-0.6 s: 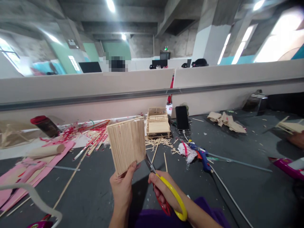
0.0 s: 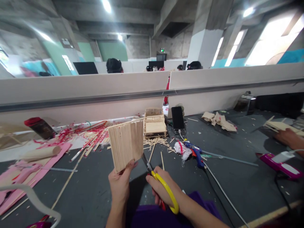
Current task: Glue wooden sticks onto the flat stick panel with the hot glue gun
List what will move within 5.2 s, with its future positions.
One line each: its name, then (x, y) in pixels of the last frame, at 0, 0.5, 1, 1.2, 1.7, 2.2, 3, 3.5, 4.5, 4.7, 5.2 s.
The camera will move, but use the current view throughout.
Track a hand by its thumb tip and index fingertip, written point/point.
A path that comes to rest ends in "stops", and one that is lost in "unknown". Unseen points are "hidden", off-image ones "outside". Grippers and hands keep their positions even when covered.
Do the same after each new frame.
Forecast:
flat wooden stick panel: (126, 144) (126, 144) (119, 141) (112, 141) (103, 144) (114, 149) (140, 153) (141, 153) (150, 156) stops
scissors with yellow and red handles: (156, 177) (156, 178) (154, 175) (152, 178) (131, 170) (109, 162) stops
long thin wooden stick: (163, 166) (163, 166) (163, 166) (163, 166) (163, 166) (163, 166) (165, 173) (165, 174) (158, 165) stops
left hand: (133, 162)/(130, 159) (132, 163)/(129, 159) (131, 161)/(127, 158) (122, 159)/(119, 156) (111, 163)/(105, 156) (112, 166)/(108, 155) (133, 162)/(132, 154) (134, 161)/(132, 154) (137, 160)/(140, 156) (139, 160)/(142, 156) (150, 173)/(147, 160)
right hand: (148, 175)/(151, 180) (148, 174)/(154, 193) (149, 176)/(153, 187) (147, 179)/(150, 186) unknown

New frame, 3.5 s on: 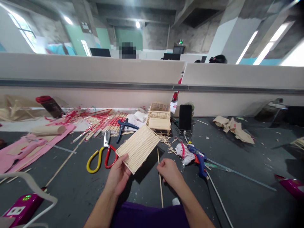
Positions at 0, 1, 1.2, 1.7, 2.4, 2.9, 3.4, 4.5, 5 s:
flat wooden stick panel: (138, 148) (147, 153) (147, 153) (148, 153) stops
long thin wooden stick: (160, 175) (152, 166) stops
left hand: (129, 155)/(129, 147) (133, 154)/(137, 150) (134, 155)/(139, 151) (144, 172)/(143, 157) (144, 173)/(146, 158) (144, 173)/(146, 159) (145, 172)/(147, 159) (142, 168)/(146, 160) (142, 168)/(144, 161)
right hand: (159, 167)/(160, 170) (158, 158)/(157, 162) (158, 158)/(157, 162) (157, 160)/(157, 161) stops

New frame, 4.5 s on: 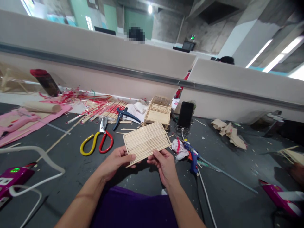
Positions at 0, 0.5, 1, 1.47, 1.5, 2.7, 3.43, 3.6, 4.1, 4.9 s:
flat wooden stick panel: (146, 142) (146, 142) (149, 140) (149, 139) (149, 139) (156, 137) (156, 137) (155, 138) (145, 147) (142, 148)
long thin wooden stick: (148, 156) (147, 156) (149, 154) (149, 154) (149, 154) (152, 152) (152, 152) (152, 153) (141, 157) (149, 174)
left hand: (137, 157)/(141, 150) (136, 157)/(139, 151) (139, 154)/(138, 142) (139, 153)/(138, 141) (139, 153)/(138, 141) (134, 153)/(136, 156) (135, 153)/(135, 156) (135, 155)/(134, 158) (123, 159)/(123, 161) (129, 168)/(132, 172)
right hand: (154, 150)/(153, 150) (153, 150)/(152, 151) (155, 149)/(154, 149) (154, 149)/(153, 149) (154, 149)/(153, 149) (159, 148)/(158, 148) (159, 148)/(158, 148) (158, 148)/(157, 149) (149, 152)/(150, 154) (135, 168)/(134, 170)

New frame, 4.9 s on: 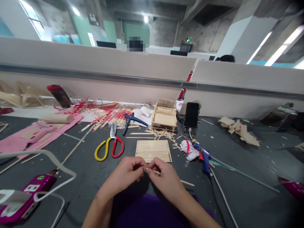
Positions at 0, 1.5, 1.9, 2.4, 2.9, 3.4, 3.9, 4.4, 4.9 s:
long thin wooden stick: (164, 175) (171, 182) (171, 182) (139, 152) (156, 143) (120, 169) (123, 156) (123, 133) (119, 162)
left hand: (144, 170)/(147, 174) (146, 157)/(145, 152) (145, 157)/(144, 151) (141, 151)/(143, 146) (157, 145)/(154, 142) (150, 143)/(151, 141) (128, 134)/(128, 133) (124, 132)/(124, 132) (122, 133)/(122, 132)
right hand: (150, 170)/(149, 171) (147, 159)/(144, 160) (147, 158)/(143, 159) (141, 165)/(138, 152) (195, 176)/(188, 171) (162, 145)/(158, 141) (121, 126)/(135, 116) (127, 129)/(134, 116) (127, 126)/(135, 117)

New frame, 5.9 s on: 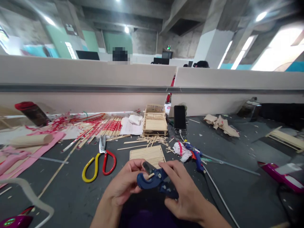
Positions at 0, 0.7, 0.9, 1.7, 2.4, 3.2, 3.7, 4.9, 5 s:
long thin wooden stick: (150, 176) (155, 186) (156, 187) (160, 187) (163, 178) hidden hidden hidden hidden
dark blue cutting pliers: (154, 179) (160, 191) (162, 192) (162, 194) (164, 187) (165, 180) (165, 177) (164, 180) (165, 180)
left hand: (150, 176)/(147, 174) (155, 185)/(148, 183) (156, 187)/(148, 182) (159, 187)/(151, 184) (162, 178)/(155, 178) (161, 173)/(157, 174) (161, 174)/(158, 175) (159, 177)/(153, 175) (159, 179)/(154, 175)
right hand: (171, 196)/(160, 166) (172, 201)/(163, 174) (174, 201)/(164, 175) (172, 205)/(164, 181) (170, 200)/(169, 195) (165, 187)/(168, 189) (166, 185)/(167, 186) (172, 192)/(167, 182) (173, 192)/(168, 178)

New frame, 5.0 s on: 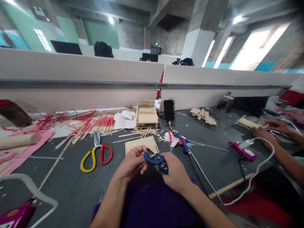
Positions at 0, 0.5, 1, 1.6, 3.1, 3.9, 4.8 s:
long thin wooden stick: hidden (153, 151) (151, 149) (142, 166) (155, 150) (156, 156) (143, 157)
dark blue cutting pliers: (157, 160) (160, 156) (164, 158) (156, 152) (162, 158) (164, 161) (164, 162)
left hand: (152, 156)/(148, 155) (152, 152)/(149, 154) (150, 150)/(150, 152) (156, 151)/(152, 154) (153, 150)/(153, 156) (154, 155)/(155, 161) (154, 156)/(156, 157)
right hand: (164, 168)/(159, 158) (166, 163)/(166, 150) (163, 166)/(160, 158) (156, 157)/(153, 163) (169, 169)/(165, 148) (169, 170)/(166, 151) (168, 174)/(165, 152)

